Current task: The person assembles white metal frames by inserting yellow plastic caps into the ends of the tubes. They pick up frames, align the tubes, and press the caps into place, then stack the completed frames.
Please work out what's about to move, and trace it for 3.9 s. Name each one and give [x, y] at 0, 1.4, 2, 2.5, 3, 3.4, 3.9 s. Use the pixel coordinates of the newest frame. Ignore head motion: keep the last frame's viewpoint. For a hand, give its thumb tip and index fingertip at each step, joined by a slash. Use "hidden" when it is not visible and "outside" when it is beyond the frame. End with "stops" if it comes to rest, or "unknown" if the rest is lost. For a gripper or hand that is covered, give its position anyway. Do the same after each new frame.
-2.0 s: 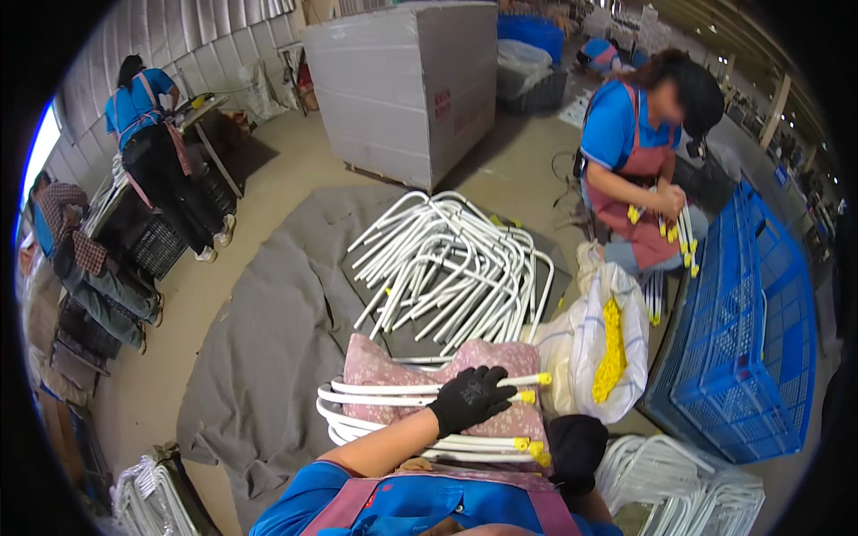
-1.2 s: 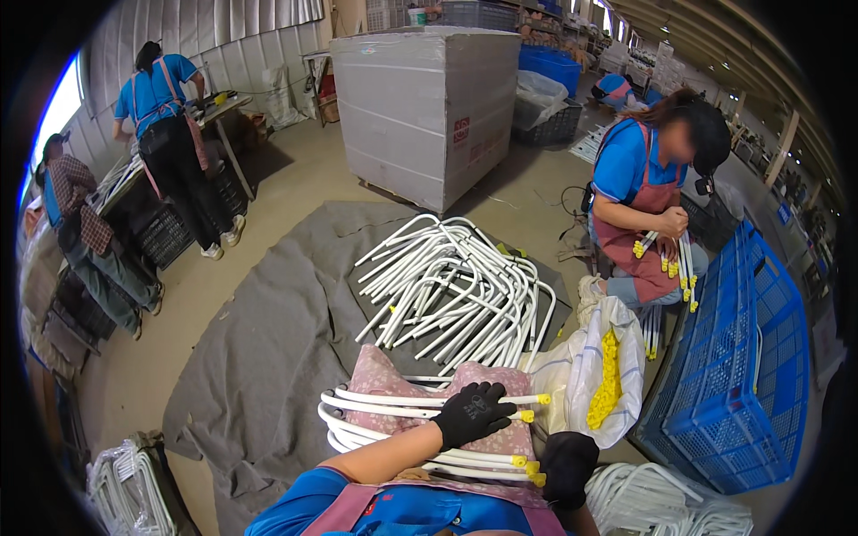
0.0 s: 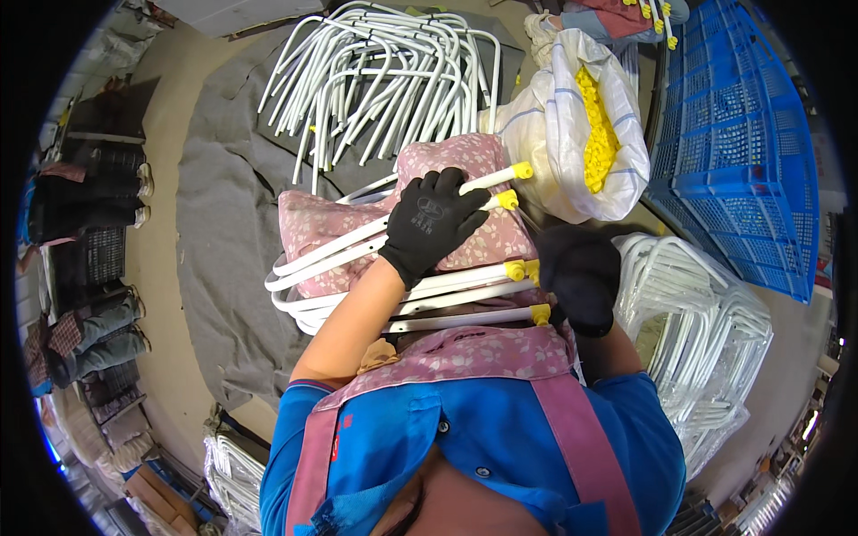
small hammer with thin metal handle: [547, 244] [591, 288] [564, 212] hidden hidden hidden [581, 262]
left hand: [480, 217]/[484, 196] [485, 213]/[484, 196] [385, 250]/[373, 216] [424, 262]/[408, 225] [445, 281]/[453, 247] [454, 267]/[455, 242] [454, 245]/[445, 216]
right hand: [560, 280]/[563, 283] [677, 265]/[636, 293] [477, 226]/[471, 204] [497, 191]/[496, 189] [501, 187]/[497, 187] [524, 185]/[515, 187] [661, 246]/[623, 256]

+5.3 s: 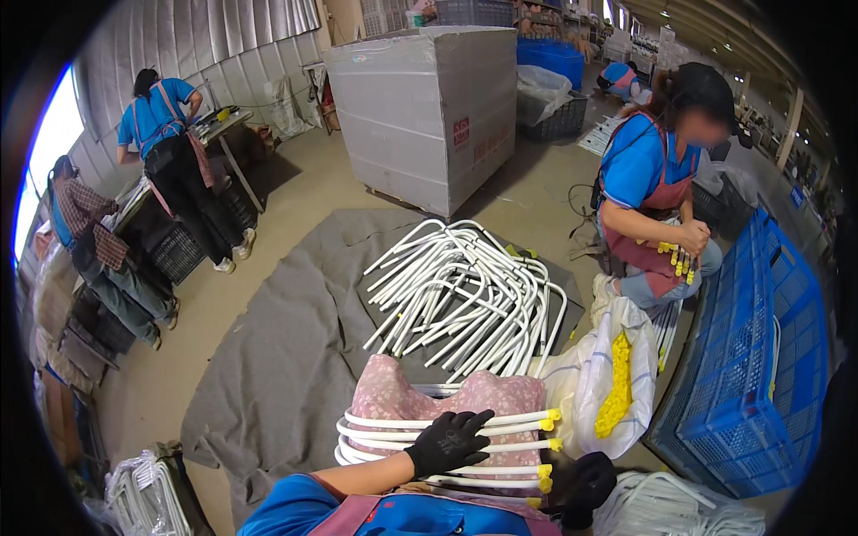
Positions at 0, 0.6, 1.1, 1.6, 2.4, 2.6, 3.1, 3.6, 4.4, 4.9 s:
small hammer with thin metal handle: [560, 472] [565, 457] [586, 479] [578, 490] [568, 483] [562, 494] [558, 472] [565, 482] [569, 482] [562, 495]
left hand: [484, 456]/[483, 442] [485, 454]/[482, 440] [480, 450]/[488, 432] [488, 471]/[500, 451] [490, 464]/[499, 445] [496, 465]/[501, 448] [503, 457]/[507, 445] [500, 452]/[513, 436] [491, 469]/[508, 450] [500, 466]/[512, 447]
right hand: [589, 460]/[586, 466] [580, 460]/[580, 467] [652, 458]/[660, 467] [627, 523]/outside [529, 528]/[531, 521] [562, 507]/[568, 498] [575, 459]/[572, 466] [572, 469]/[574, 481] [584, 491]/[584, 504] [607, 476]/[587, 484]

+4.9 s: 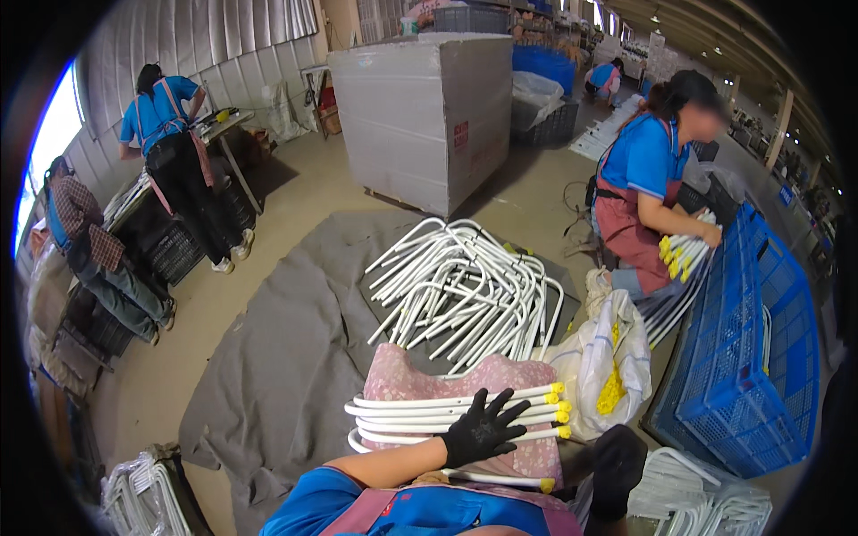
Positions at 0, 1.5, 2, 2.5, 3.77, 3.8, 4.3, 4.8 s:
left hand: [512, 447]/[522, 428] [513, 450]/[523, 434] [517, 447]/[525, 431] [517, 448]/[527, 428] [528, 437]/[529, 396] [528, 437]/[529, 396] [527, 435]/[530, 394] [517, 438]/[532, 424]
right hand: [622, 439]/[601, 451] [611, 434]/[603, 443] [608, 435]/[595, 446] [600, 443]/[602, 443] [596, 433]/[584, 441] [600, 431]/[585, 442] [612, 434]/[602, 449] [644, 456]/[627, 467]

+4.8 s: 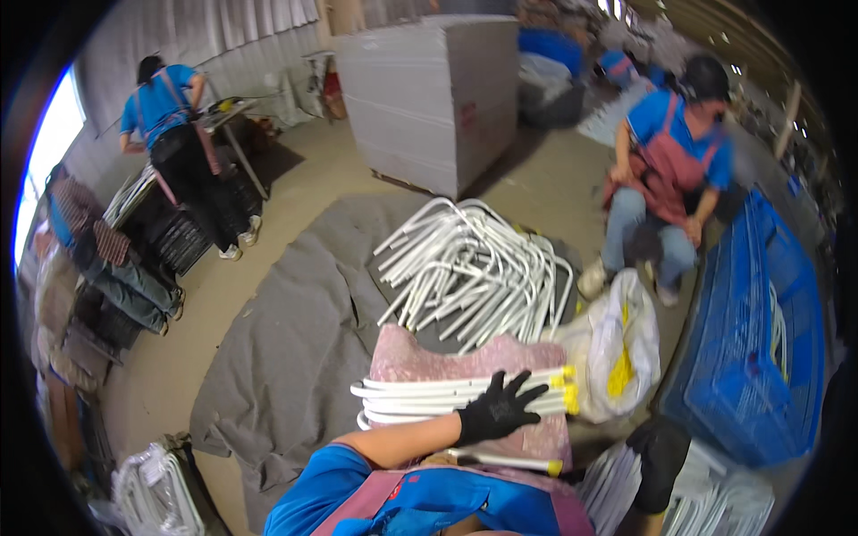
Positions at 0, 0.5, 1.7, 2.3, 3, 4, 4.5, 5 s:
small hammer with thin metal handle: [601, 440] [614, 444] [588, 445] [588, 427] [590, 427] [580, 433] [580, 429] [585, 443]
left hand: [527, 419]/[542, 405] [513, 453]/[525, 426] [524, 440]/[527, 424] [522, 439]/[529, 422] [531, 430]/[543, 388] [530, 430]/[539, 390] [532, 427]/[540, 389] [536, 437]/[549, 398]
right hand: [654, 439]/[636, 450] [654, 482]/[631, 501] [594, 499]/[591, 505] [576, 444]/[579, 453] [614, 422]/[603, 436] [580, 463]/[582, 455] [579, 447]/[578, 443] [587, 482]/[583, 458]

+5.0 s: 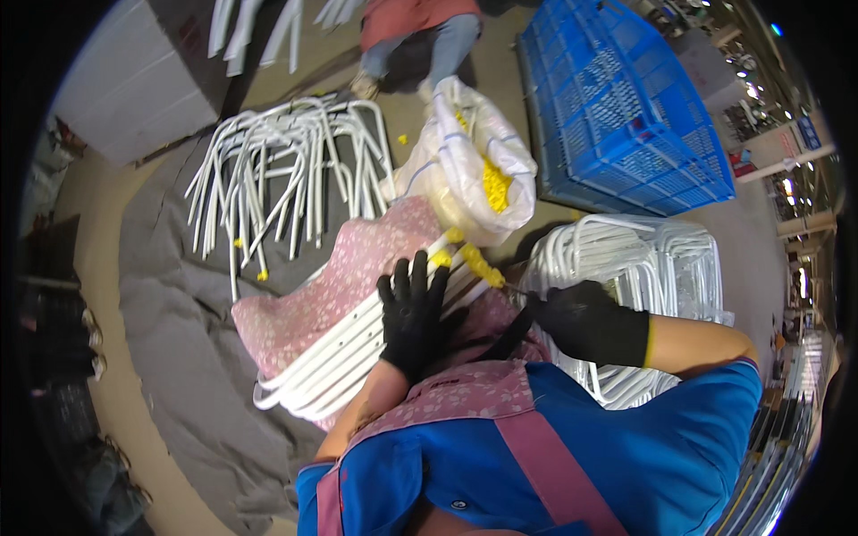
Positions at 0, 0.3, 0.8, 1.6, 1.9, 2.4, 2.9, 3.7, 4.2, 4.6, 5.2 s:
bundle of white U-shaped tube frames with yellow caps: [365, 342] [363, 346] [365, 336] [356, 343] [355, 358] [313, 404] [294, 410] [279, 418] [277, 416] [287, 376] [637, 121]
small hammer with thin metal handle: [519, 291] [569, 194] hidden hidden hidden hidden hidden hidden hidden hidden hidden
left hand: [459, 306]/[444, 263] [458, 308]/[444, 266] [457, 307]/[443, 266] [278, 404]/[311, 371] [276, 410]/[290, 373] [227, 486]/[190, 415] [143, 450]/[129, 345] [203, 384]/[208, 349] [211, 393]/[221, 359] [247, 401]/[254, 366] unknown
right hand: [550, 330]/[527, 306] [609, 215]/[592, 190] [465, 177]/[465, 155] [369, 346]/[364, 343] [379, 379]/[357, 386] [387, 417]/[334, 405] [417, 446]/[369, 426] [418, 445]/[377, 421] [464, 414]/[427, 386] [493, 393]/[464, 376] [616, 266]/[621, 244]

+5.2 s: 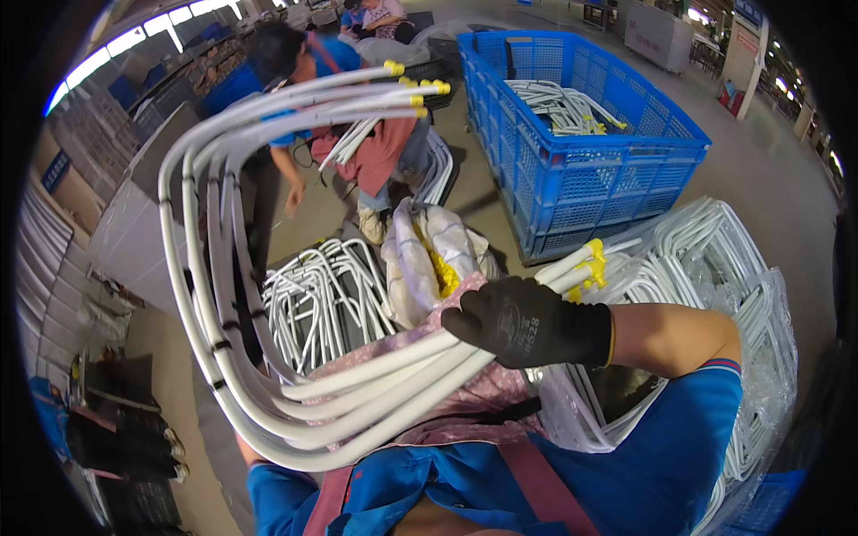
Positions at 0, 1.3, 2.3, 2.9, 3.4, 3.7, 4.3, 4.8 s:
bundle of white U-shaped tube frames with yellow caps: [255, 288] [564, 40] [561, 107] stops
left hand: [130, 283]/[146, 230] [496, 38]/[502, 35] [399, 352]/[407, 353] [403, 364]/[406, 364] [399, 363]/[395, 359] [388, 383]/[383, 379] [402, 394]/[402, 397] [402, 402]/[400, 402]
right hand: [478, 333]/[464, 313] [533, 111]/[550, 95] [525, 146]/[535, 126] [529, 146]/[539, 123] [534, 140]/[543, 122] [540, 157]/[544, 135] [433, 332]/[432, 315] [401, 342]/[403, 332]

